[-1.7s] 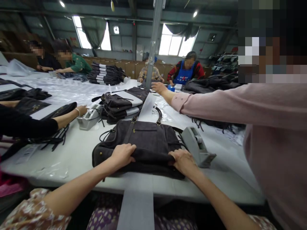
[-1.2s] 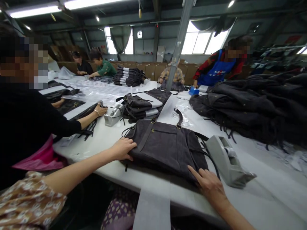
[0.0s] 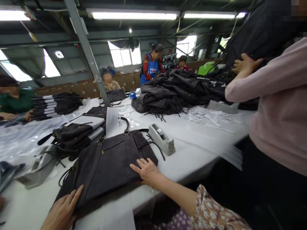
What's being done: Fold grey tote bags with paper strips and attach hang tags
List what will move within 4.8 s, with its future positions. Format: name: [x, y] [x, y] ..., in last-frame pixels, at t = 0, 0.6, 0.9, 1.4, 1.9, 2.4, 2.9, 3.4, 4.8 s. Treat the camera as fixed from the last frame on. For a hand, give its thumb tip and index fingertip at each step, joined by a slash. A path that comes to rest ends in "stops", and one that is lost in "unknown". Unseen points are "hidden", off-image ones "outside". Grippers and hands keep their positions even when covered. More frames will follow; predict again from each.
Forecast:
dark grey tote bag: [109, 167] [118, 164] [119, 161] [120, 155] [121, 153] [120, 153] [116, 155] stops
left hand: [73, 209]/[83, 187] [111, 161]/[113, 154] [137, 113]/[140, 117] [141, 140]/[136, 144] [132, 133]/[131, 135] [133, 134]/[130, 139] [136, 134]/[135, 137] [135, 134]/[134, 138] [134, 139]/[133, 134]
right hand: [136, 184]/[131, 164] [136, 188]/[133, 166] [137, 189]/[134, 166] [136, 172]/[136, 167] [156, 148]/[153, 146] [134, 144]/[132, 143] [137, 136]/[140, 138] [150, 140]/[146, 137] [145, 139]/[145, 142]

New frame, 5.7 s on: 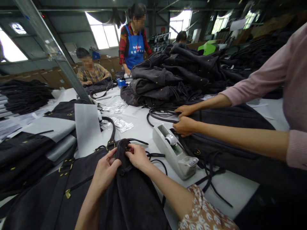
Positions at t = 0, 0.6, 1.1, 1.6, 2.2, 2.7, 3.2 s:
dark grey tote bag: [86, 200] [86, 198] [87, 199] [87, 203] [82, 225] [82, 221] outside
left hand: [121, 160]/[120, 147] [123, 160]/[121, 147] [121, 157]/[120, 147] [129, 156]/[130, 147] [135, 158]/[132, 148] [138, 159]/[132, 147] [138, 160]/[133, 147]
right hand: [127, 153]/[126, 149] [129, 143]/[128, 145] [132, 153]/[126, 141] [136, 149]/[129, 143] [150, 218]/[137, 219] outside outside

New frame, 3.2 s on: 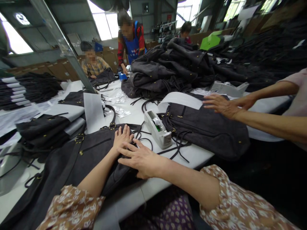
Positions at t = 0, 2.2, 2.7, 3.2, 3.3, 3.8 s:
dark grey tote bag: [91, 166] [84, 160] [64, 162] [72, 157] [74, 156] [62, 159]
left hand: [133, 135]/[129, 127] [111, 137]/[113, 137] [47, 161]/[50, 157] [51, 157]/[58, 156] [51, 154]/[54, 153] [38, 171]/[49, 173]
right hand: [137, 172]/[121, 162] [44, 112]/[47, 106] [44, 154]/[58, 147] [55, 156]/[71, 147] [55, 156]/[70, 147] [45, 161]/[60, 162]

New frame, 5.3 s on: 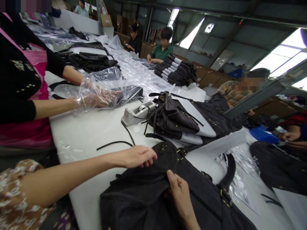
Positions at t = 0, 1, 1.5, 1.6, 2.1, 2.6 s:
dark grey tote bag: [178, 199] [176, 200] [178, 202] [179, 204] [180, 206] [181, 207]
left hand: [153, 152]/[152, 162] [133, 153]/[139, 147] unknown
right hand: [169, 171]/[165, 186] [148, 186]/[144, 169] [147, 186]/[144, 168] [146, 186]/[144, 169] [147, 187]/[146, 169] [147, 189]/[146, 169]

